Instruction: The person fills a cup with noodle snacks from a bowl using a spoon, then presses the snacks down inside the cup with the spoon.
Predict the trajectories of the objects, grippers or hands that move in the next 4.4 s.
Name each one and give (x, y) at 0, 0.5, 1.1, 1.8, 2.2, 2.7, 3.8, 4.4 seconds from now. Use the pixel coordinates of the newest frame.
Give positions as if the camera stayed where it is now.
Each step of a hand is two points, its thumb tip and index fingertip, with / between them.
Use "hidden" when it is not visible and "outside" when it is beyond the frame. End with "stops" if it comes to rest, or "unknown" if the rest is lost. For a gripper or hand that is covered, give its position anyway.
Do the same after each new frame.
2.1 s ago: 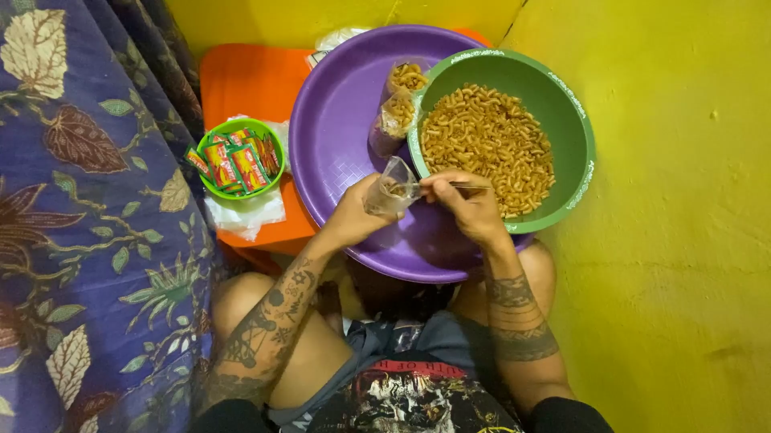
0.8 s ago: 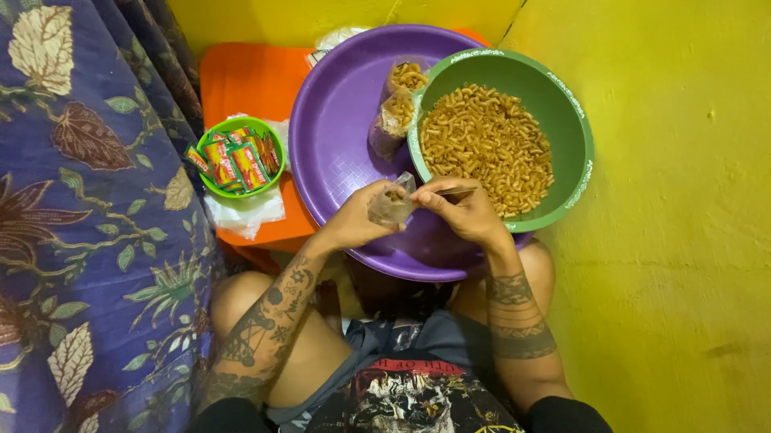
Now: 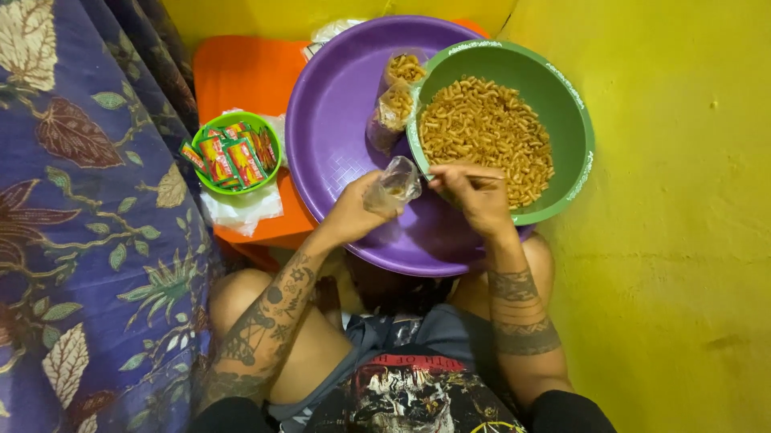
clear plastic snack pouch: (394, 186) (360, 171) (384, 176) (385, 184) (386, 181) (387, 186) (389, 192) (381, 188)
metal spoon: (452, 178) (513, 142) (501, 156) (431, 181) (429, 182) (433, 186) (434, 191) (419, 198)
left hand: (404, 216)/(399, 184) (394, 191)/(384, 165) (398, 205)/(386, 176) (397, 211)/(391, 184) (396, 208)/(390, 180) (394, 206)/(389, 180) (395, 218)/(387, 186) (394, 210)/(384, 182)
right hand: (446, 170)/(436, 169) (530, 139)/(516, 134) (520, 148)/(503, 150) (429, 177)/(411, 176) (438, 177)/(420, 176) (431, 184)/(415, 182) (424, 195)/(425, 190) (412, 207)/(410, 201)

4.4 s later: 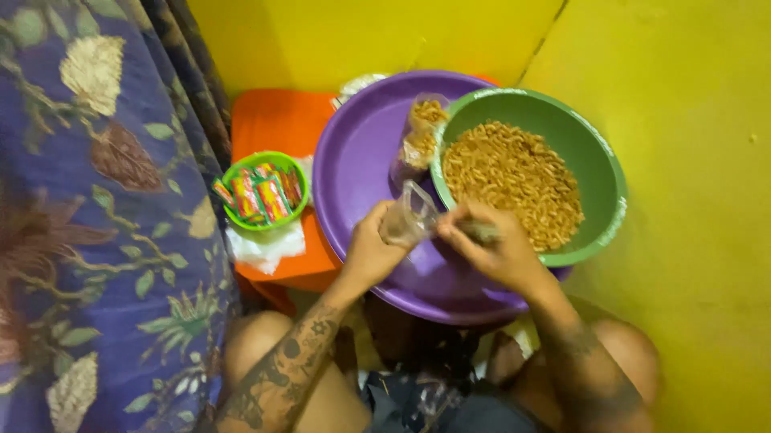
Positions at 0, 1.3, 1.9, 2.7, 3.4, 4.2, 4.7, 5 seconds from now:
clear plastic snack pouch: (408, 216) (424, 237) (417, 215) (417, 219) (433, 236) (436, 231) (427, 221) (427, 221)
metal spoon: (452, 225) (475, 239) (459, 210) (460, 223) (473, 203) (497, 192) (475, 206) (473, 200)
left hand: (422, 240)/(412, 211) (421, 259)/(419, 229) (419, 236)/(415, 209) (426, 241)/(423, 210) (424, 249)/(435, 217) (415, 259)/(424, 222) (413, 255)/(413, 217) (419, 258)/(420, 223)
right hand: (444, 235)/(442, 229) (475, 241)/(469, 235) (454, 205)/(448, 202) (450, 229)/(444, 218) (453, 231)/(460, 229) (472, 203)/(482, 213) (465, 233)/(471, 234) (454, 239)/(465, 231)

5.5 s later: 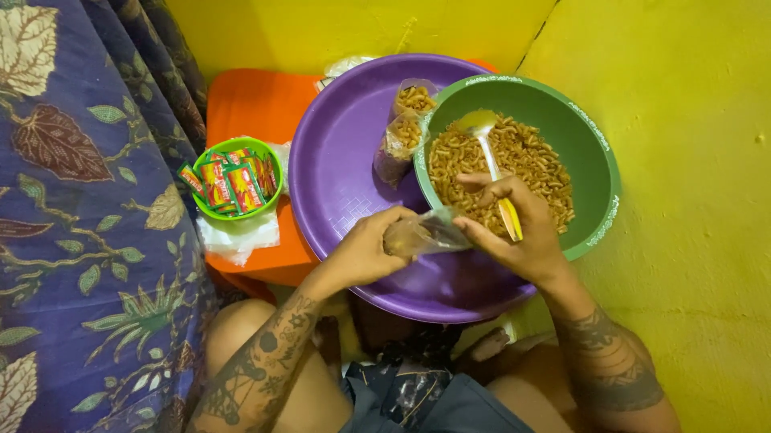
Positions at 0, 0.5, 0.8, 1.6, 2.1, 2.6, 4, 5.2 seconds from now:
clear plastic snack pouch: (425, 235) (432, 250) (435, 251) (388, 194) (385, 192) (399, 208) (410, 214) (412, 218)
metal spoon: (494, 174) (475, 192) (473, 198) (522, 141) (533, 159) (531, 165) (453, 222) (453, 219)
left hand: (409, 264)/(417, 223) (410, 274)/(428, 235) (410, 277)/(429, 237) (408, 240)/(401, 198) (402, 231)/(386, 198) (393, 242)/(387, 209) (409, 253)/(411, 218) (405, 252)/(409, 218)
right hand: (457, 220)/(481, 204) (448, 238)/(472, 226) (456, 231)/(477, 232) (555, 148)/(524, 135) (549, 148)/(534, 157) (564, 144)/(538, 154) (453, 225)/(437, 213) (451, 229)/(446, 220)

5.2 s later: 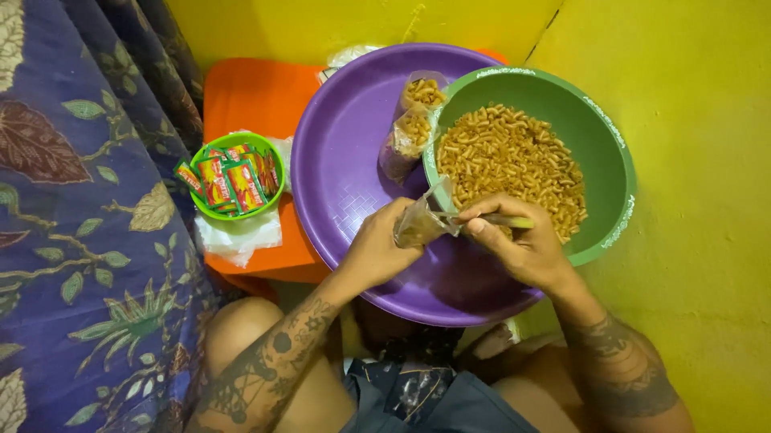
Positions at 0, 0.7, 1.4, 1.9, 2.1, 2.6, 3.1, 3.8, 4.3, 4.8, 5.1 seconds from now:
metal spoon: (470, 219) (470, 216) (457, 222) (455, 222) (469, 211) (474, 213) (468, 218) (451, 230) (453, 234) (449, 230) (453, 221)
right hand: (467, 229)/(462, 220) (467, 221)/(461, 214) (453, 230)/(447, 223) (449, 232)/(443, 226) (466, 218)/(458, 209) (471, 218)/(463, 210) (463, 222)/(452, 211) (436, 239)/(428, 232) (441, 242)/(432, 236) (440, 237)/(431, 230) (445, 225)/(435, 217)

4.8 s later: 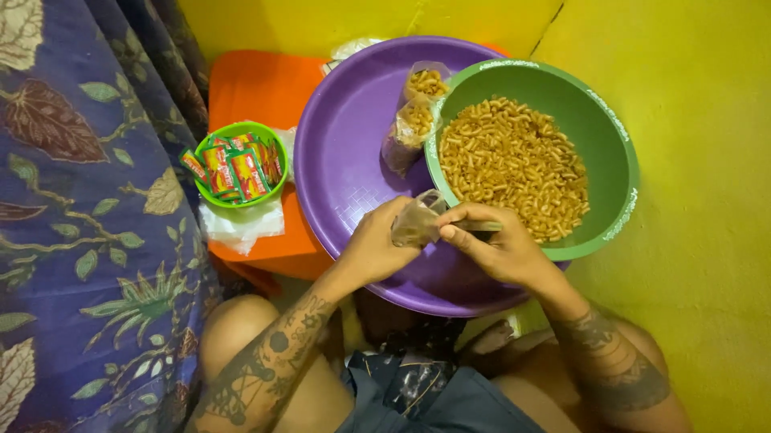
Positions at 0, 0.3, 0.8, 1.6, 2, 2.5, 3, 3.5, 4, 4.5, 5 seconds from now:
clear plastic snack pouch: (417, 220) (414, 211) (416, 214) (414, 202) (380, 173) (402, 188) (409, 199) (419, 215) stops
metal spoon: (451, 224) (455, 215) (452, 211) (534, 188) (526, 161) (537, 164) (521, 171) (462, 200) (475, 198) (487, 196) (472, 207)
left hand: (418, 248)/(423, 217) (418, 240)/(420, 206) (420, 242)/(424, 202) (412, 235)/(415, 199) (409, 206)/(395, 185) (405, 223)/(395, 190) (399, 229)/(395, 199) (409, 239)/(407, 205) (414, 235)/(412, 204) stops
right hand: (441, 231)/(433, 224) (446, 219)/(437, 211) (441, 218)/(433, 209) (509, 180)/(490, 173) (546, 151)/(534, 156) (566, 147)/(549, 155) (550, 150)/(534, 159) (463, 193)/(449, 200) (475, 200)/(463, 195) (481, 201)/(472, 194) (466, 216)/(458, 212)

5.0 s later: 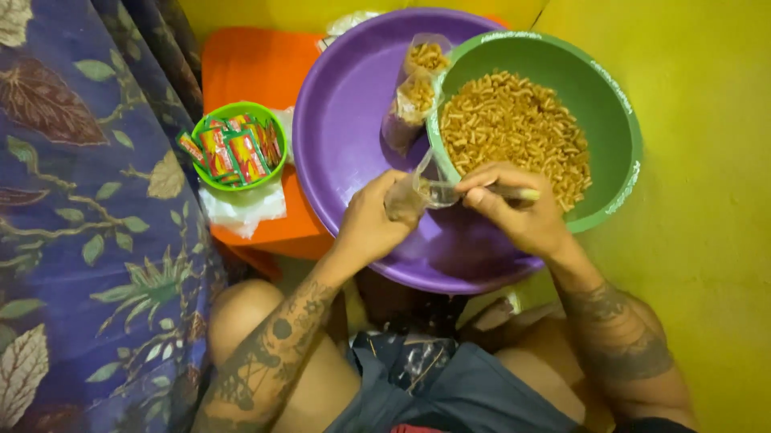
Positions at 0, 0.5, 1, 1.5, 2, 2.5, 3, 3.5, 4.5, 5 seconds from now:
metal spoon: (475, 189) (476, 192) (463, 197) (466, 194) (461, 197) (486, 189) (481, 192) (469, 198) (471, 198) (497, 190)
right hand: (468, 198)/(460, 194) (470, 200)/(461, 195) (453, 204)/(448, 202) (455, 201)/(448, 196) (450, 204)/(444, 198) (470, 195)/(463, 188) (470, 198)/(462, 193) (451, 207)/(445, 200) (449, 203)/(443, 199) (470, 192)/(462, 188)

